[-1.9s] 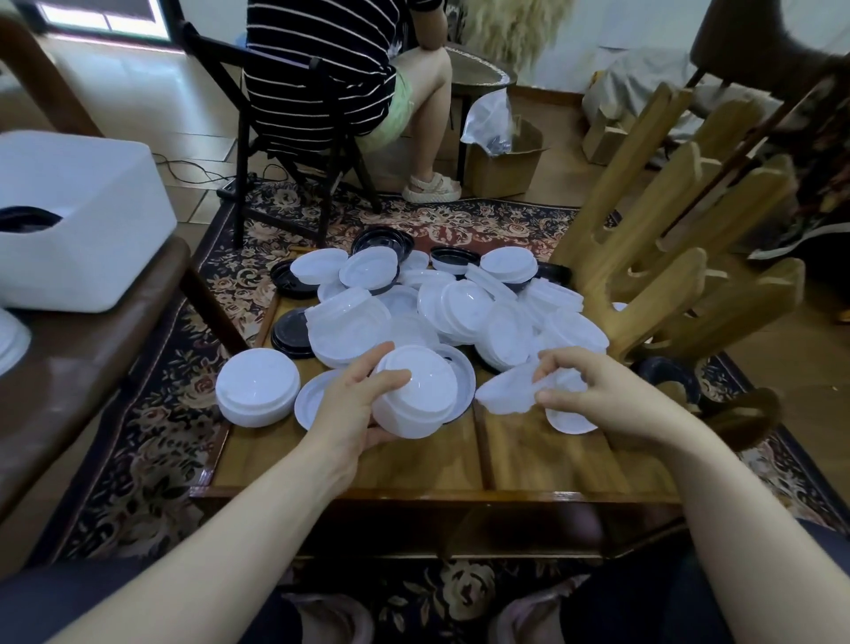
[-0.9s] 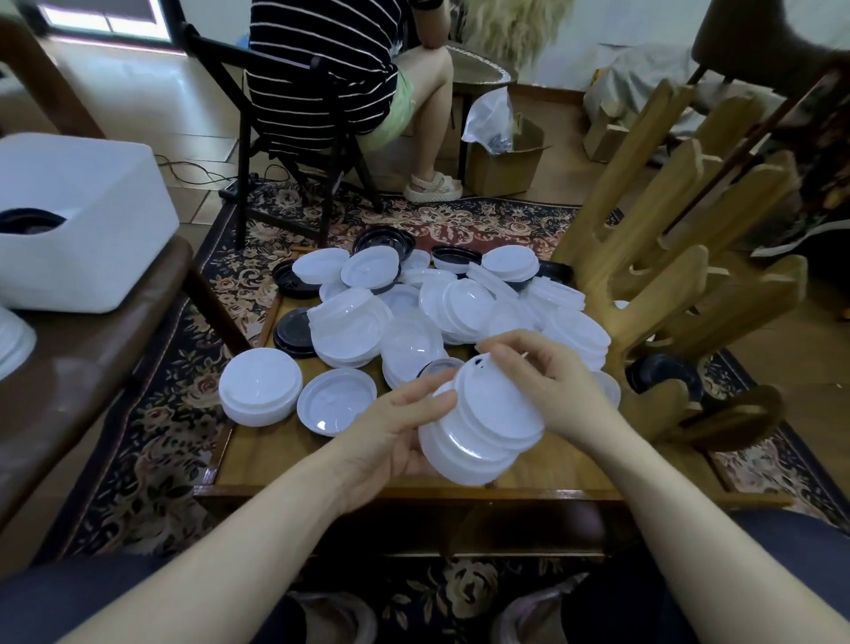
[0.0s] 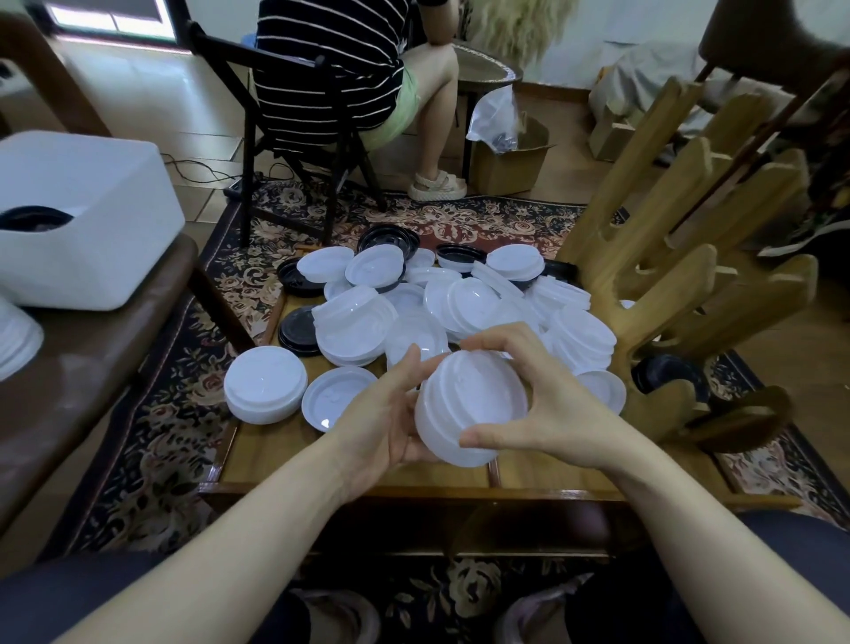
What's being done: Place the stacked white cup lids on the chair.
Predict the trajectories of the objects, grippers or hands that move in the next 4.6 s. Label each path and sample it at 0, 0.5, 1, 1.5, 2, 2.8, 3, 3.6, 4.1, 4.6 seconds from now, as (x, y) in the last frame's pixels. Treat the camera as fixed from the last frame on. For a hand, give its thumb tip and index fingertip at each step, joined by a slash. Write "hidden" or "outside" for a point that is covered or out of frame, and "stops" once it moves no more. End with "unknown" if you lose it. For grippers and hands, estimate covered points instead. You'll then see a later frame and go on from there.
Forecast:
stack of white cup lids: (465, 412) (460, 389) (398, 341) (395, 335) (422, 356) (454, 380) (449, 379) (461, 380) (431, 367) (435, 377)
white cup lid: (472, 389) (472, 389) (472, 389) (444, 380) (493, 313) (456, 367) (452, 365) hidden hidden hidden
white cup lid: (599, 393) (599, 393) (599, 393) (599, 393) (599, 393) (599, 393) (599, 393) (599, 393) (599, 393) (582, 410)
left hand: (425, 346)/(468, 361) (451, 369)/(446, 331) (379, 321)/(369, 287) (371, 311)/(360, 284) (408, 333)/(400, 301) (433, 350)/(439, 332) (436, 362)/(438, 331) (442, 366)/(452, 324) (416, 362)/(422, 316) (431, 367)/(430, 327)
right hand: (458, 438)/(458, 347) (456, 434)/(458, 329) (470, 428)/(470, 382) (452, 411)/(461, 411) (532, 325)/(515, 319) (479, 359)/(478, 350) (479, 354)/(474, 350) (486, 351)/(471, 347) (565, 367)/(560, 341) (593, 375)/(588, 373)

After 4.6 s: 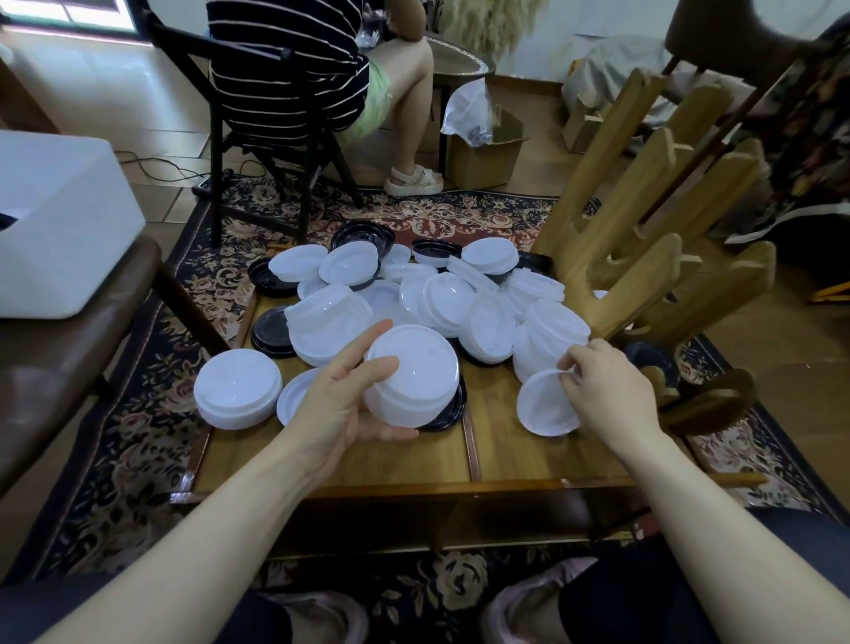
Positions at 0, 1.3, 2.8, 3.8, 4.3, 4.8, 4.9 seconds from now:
stack of white cup lids: (410, 374) (431, 397) (431, 389) (405, 364) (413, 367) stops
white cup lid: (550, 402) (444, 371) (428, 370) hidden hidden hidden hidden
white cup lid: (486, 328) (486, 328) (486, 328) (483, 322) (471, 290) (442, 331) (439, 339)
left hand: (405, 365)/(404, 324) (417, 366)/(423, 337) (415, 366)/(424, 328) (410, 352)/(394, 313) (407, 343)/(403, 313) stops
right hand: (568, 366)/(563, 363) (464, 431)/(455, 401) (426, 432)/(423, 334) (475, 343)/(485, 277) (474, 333)/(478, 254) (442, 381)/(447, 295) (434, 390)/(444, 309)

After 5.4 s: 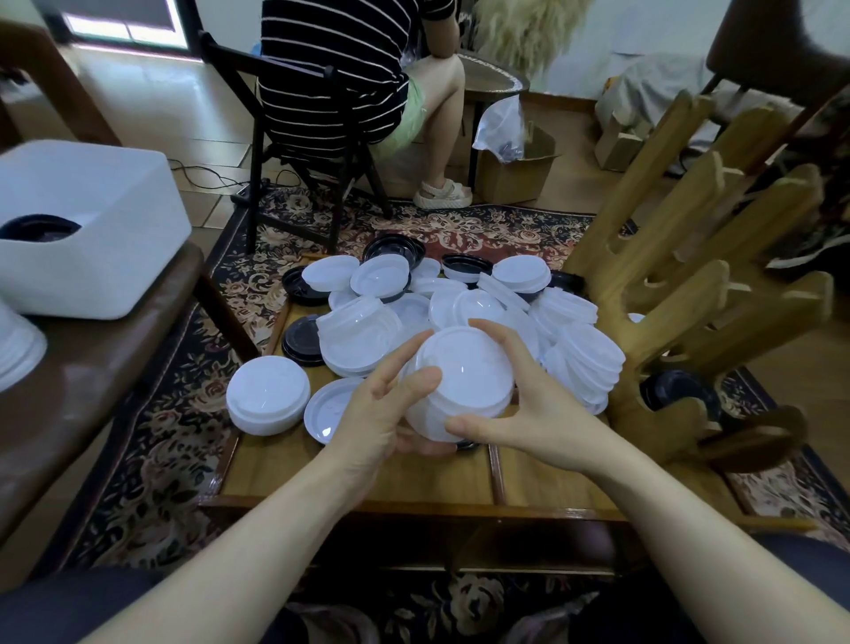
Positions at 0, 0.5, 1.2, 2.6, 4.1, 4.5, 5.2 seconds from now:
stack of white cup lids: (460, 384) (462, 390) (467, 399) (446, 388) (443, 391) (451, 385) (452, 385)
white cup lid: (592, 345) (592, 345) (592, 345) (605, 347) (459, 373) (454, 370) hidden
left hand: (442, 377)/(443, 335) (455, 401)/(451, 342) (446, 375)/(456, 344) (433, 381)/(432, 330) (425, 358)/(432, 335) (438, 377)/(436, 332) (440, 378)/(434, 327)
right hand: (447, 422)/(468, 323) (467, 439)/(465, 340) (475, 445)/(464, 342) (580, 344)/(604, 328) (450, 410)/(448, 330) (443, 430)/(446, 327) (583, 378)/(596, 350)

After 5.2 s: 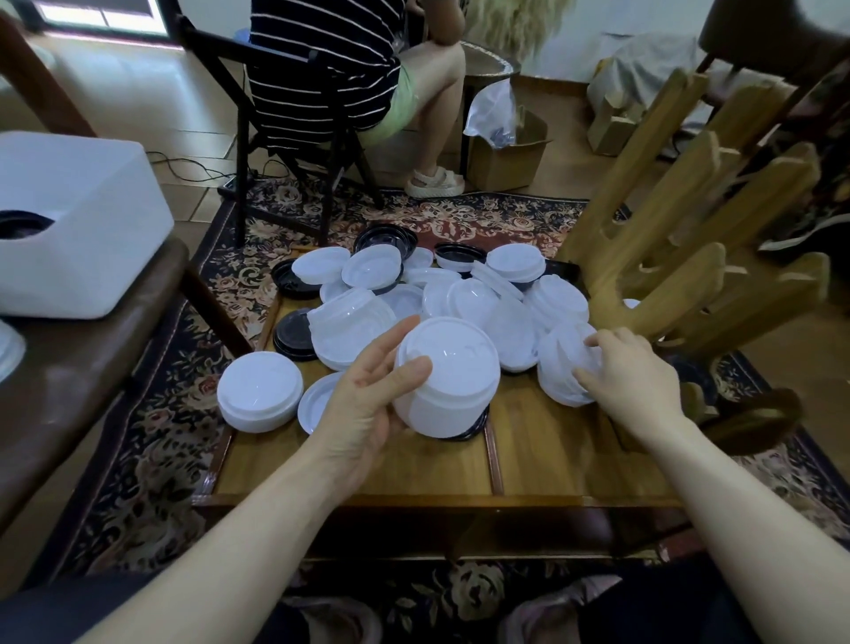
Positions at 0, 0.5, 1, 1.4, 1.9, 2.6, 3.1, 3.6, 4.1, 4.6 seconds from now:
stack of white cup lids: (446, 377) (446, 380) (439, 385) (445, 387) (449, 386) (449, 390) (440, 382) (443, 383) (439, 383) (437, 392)
white cup lid: (579, 352) (515, 300) (455, 342) (466, 356) (452, 367) hidden hidden hidden hidden hidden
white cup lid: hidden hidden (574, 357) (574, 357) (574, 357) (574, 357) (566, 358) (575, 323) (505, 312) (473, 354)
left hand: (434, 371)/(427, 319) (432, 371)/(424, 317) (428, 363)/(425, 315) (451, 377)/(438, 323) (433, 370)/(433, 320) (430, 377)/(435, 324) (428, 373)/(425, 319) (431, 374)/(426, 321) (443, 373)/(421, 320) (430, 364)/(421, 320)
right hand: (579, 365)/(592, 338) (544, 344)/(548, 317) (474, 391)/(484, 368) (465, 389)/(475, 344) (450, 411)/(452, 333) (451, 441)/(451, 331) (553, 372)/(563, 368) (586, 323)/(589, 323) (540, 319)/(525, 294) (488, 380)/(489, 325)

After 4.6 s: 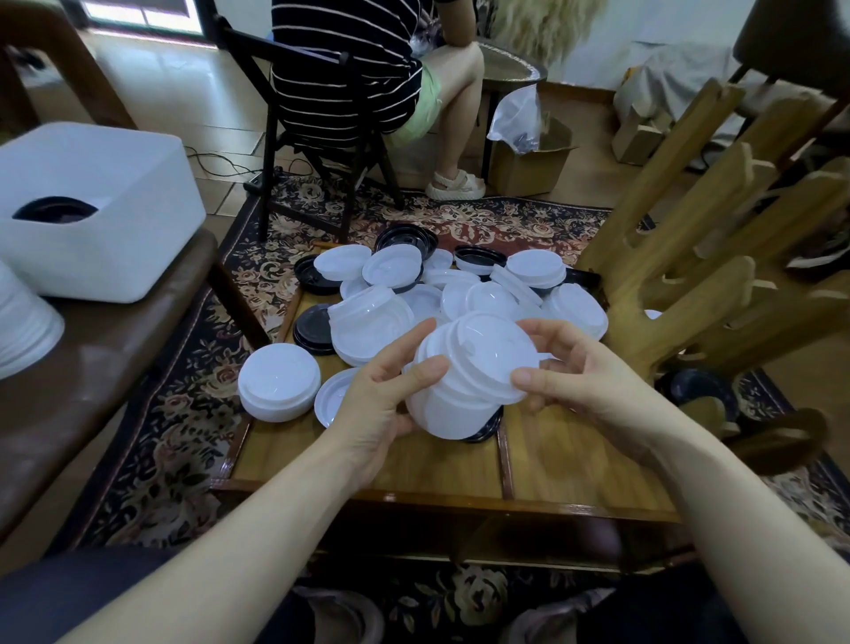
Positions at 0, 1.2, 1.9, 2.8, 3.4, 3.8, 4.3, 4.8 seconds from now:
stack of white cup lids: (454, 392) (457, 379) (440, 375) (447, 380) (454, 393) (464, 397) stops
white cup lid: (493, 356) (463, 358) hidden hidden hidden hidden hidden hidden
white cup lid: (529, 335) (529, 335) (529, 335) (514, 314) (484, 360) (495, 366) (480, 368) (475, 371)
left hand: (449, 363)/(440, 320) (443, 360)/(442, 314) (434, 351)/(422, 311) (438, 360)/(432, 317) (442, 360)/(447, 323) (456, 373)/(458, 328) (439, 350)/(454, 330) (454, 365)/(458, 333)
right hand: (506, 382)/(508, 328) (476, 389)/(468, 329) (488, 353)/(486, 361) (556, 325)/(552, 271) (483, 413)/(492, 314) (467, 393)/(481, 317) (475, 406)/(473, 321) (466, 418)/(470, 328)

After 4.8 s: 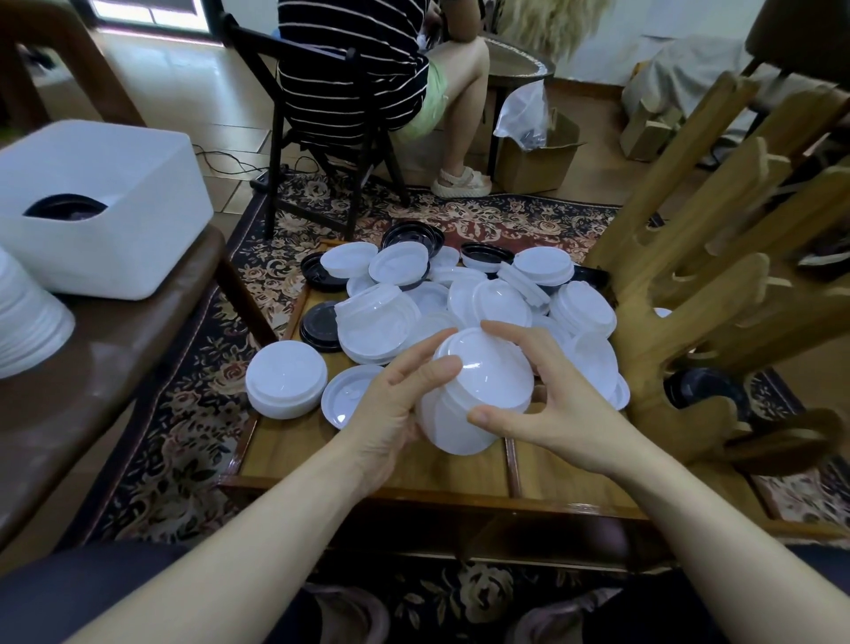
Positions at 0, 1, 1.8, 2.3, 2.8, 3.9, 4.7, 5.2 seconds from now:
stack of white cup lids: (474, 390) (470, 384) (468, 387) (469, 386) (457, 380) (467, 377) (463, 377) (443, 367)
white cup lid: (595, 361) hidden (580, 371) (569, 300) (503, 337) (479, 355) (471, 358) hidden
left hand: (462, 363)/(466, 331) (448, 358)/(457, 318) (452, 359)/(456, 318) (453, 358)/(456, 319) (446, 350)/(440, 310) (469, 348)/(463, 317) (455, 355)/(449, 310) (436, 348)/(424, 297)
right hand: (475, 416)/(478, 326) (516, 351)/(523, 315) (571, 377)/(583, 383) (599, 315)/(601, 303) (525, 381)/(517, 300) (487, 401)/(496, 310) (486, 402)/(485, 322) (556, 455)/(543, 422)

